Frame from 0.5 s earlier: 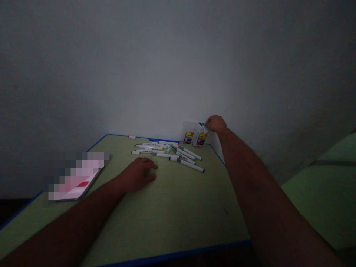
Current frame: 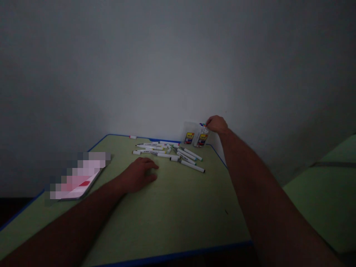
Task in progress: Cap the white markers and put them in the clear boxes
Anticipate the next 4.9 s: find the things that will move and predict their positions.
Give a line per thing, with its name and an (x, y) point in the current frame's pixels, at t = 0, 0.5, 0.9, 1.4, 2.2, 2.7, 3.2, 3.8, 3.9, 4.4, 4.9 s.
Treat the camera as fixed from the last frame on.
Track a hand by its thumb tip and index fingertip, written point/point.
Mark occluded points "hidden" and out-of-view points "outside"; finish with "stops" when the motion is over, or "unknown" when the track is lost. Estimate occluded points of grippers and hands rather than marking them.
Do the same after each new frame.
left hand: (156, 175)/(158, 168) (156, 176)/(158, 168) (156, 176)/(159, 169) (156, 175)/(158, 168) (156, 175)/(158, 168) (153, 169)/(152, 166) (153, 170)/(151, 165) (153, 169)/(152, 165) (153, 169)/(152, 165) (154, 170)/(154, 164) (164, 164)/(165, 158)
right hand: (208, 127)/(206, 125) (207, 126)/(206, 125) (206, 127)/(206, 125) (206, 127)/(206, 125) (206, 127)/(205, 128) (199, 151)/(195, 149) (190, 165)/(186, 161) (193, 170)/(190, 166) (191, 168)/(189, 165) (186, 159)/(188, 159) (185, 160)/(188, 156)

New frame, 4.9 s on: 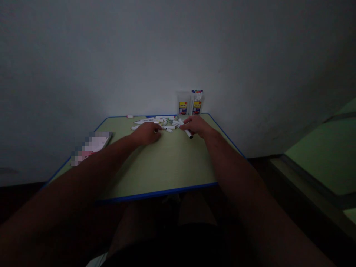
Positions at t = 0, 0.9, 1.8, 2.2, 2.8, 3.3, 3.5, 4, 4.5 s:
white marker with black end: (187, 131) (183, 132) (178, 134) (176, 134) (175, 134) (174, 133) (173, 134) (169, 135) (168, 137)
white cap with black end: (169, 130) (157, 136) (148, 132) (146, 132) (146, 131) (146, 130) (146, 130) (147, 132) (149, 135)
left hand: (160, 135)/(162, 131) (156, 139)/(157, 137) (148, 135)/(150, 131) (147, 135)/(150, 131) (147, 134)/(149, 130) (147, 133)/(147, 128) (146, 134)/(146, 129) (149, 137)/(148, 131) (151, 138)/(151, 133)
right hand: (180, 128)/(183, 125) (177, 129)/(180, 126) (174, 130)/(176, 128) (173, 130)/(176, 129) (172, 131)/(174, 129) (172, 134)/(173, 132) (172, 135)/(173, 134) (171, 137)/(171, 136) (170, 138)/(170, 137)

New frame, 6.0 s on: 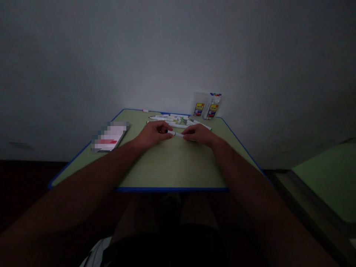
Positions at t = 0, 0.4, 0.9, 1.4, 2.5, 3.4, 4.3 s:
white marker with black end: (184, 136) (181, 135) (177, 130) (174, 128) (177, 129) (178, 127) (182, 123)
white cap with black end: (171, 133) (167, 133) (161, 129) (159, 128) (161, 129) (163, 128) (169, 129)
left hand: (173, 136)/(172, 132) (171, 136)/(171, 134) (163, 132)/(164, 130) (162, 132)/(162, 128) (164, 132)/(163, 129) (165, 131)/(165, 128) (167, 132)/(171, 127)
right hand: (184, 138)/(181, 136) (182, 137)/(180, 135) (183, 138)/(179, 126) (184, 132)/(184, 127) (188, 129)/(190, 127) (190, 125)/(191, 122) (194, 117)/(196, 118)

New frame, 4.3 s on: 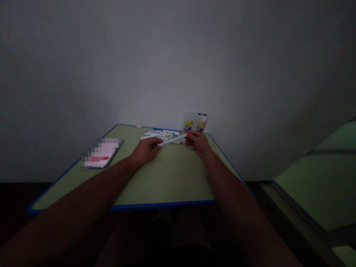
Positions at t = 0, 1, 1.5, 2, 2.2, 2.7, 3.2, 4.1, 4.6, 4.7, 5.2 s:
white marker with black end: (174, 139) (217, 107) (211, 110) (205, 120) (204, 123) (204, 124) (204, 124) hidden hidden hidden hidden
white cap with black end: (161, 145) (209, 114) hidden hidden hidden hidden hidden hidden hidden hidden hidden
left hand: (160, 147)/(163, 143) (167, 162)/(167, 150) stops
right hand: (184, 134)/(187, 134) (230, 98)/(232, 96) (221, 100)/(221, 99) (209, 111)/(210, 110) (208, 116)/(208, 114) (208, 116)/(207, 114) (212, 112)/(212, 113) (197, 136)/(197, 134) (179, 143)/(176, 138) (177, 145)/(174, 139) (177, 146)/(175, 145)

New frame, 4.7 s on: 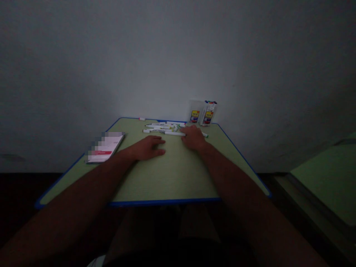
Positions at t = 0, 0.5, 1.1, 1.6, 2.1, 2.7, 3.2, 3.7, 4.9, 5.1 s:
white marker cap: (146, 131) (146, 131) (146, 131) (148, 133) (147, 137) (148, 135) (151, 135) stops
left hand: (165, 151)/(164, 141) (165, 151)/(165, 142) (146, 137)/(146, 127) (145, 139)/(147, 132) (148, 139)/(148, 137) (149, 137)/(150, 134) (151, 139)/(151, 135) (153, 138)/(153, 134) stops
right hand: (183, 137)/(179, 131) (182, 138)/(180, 137) (184, 141)/(181, 137) (184, 141)/(180, 137) (182, 141)/(180, 137) (184, 139)/(182, 138) (184, 139)/(180, 135) stops

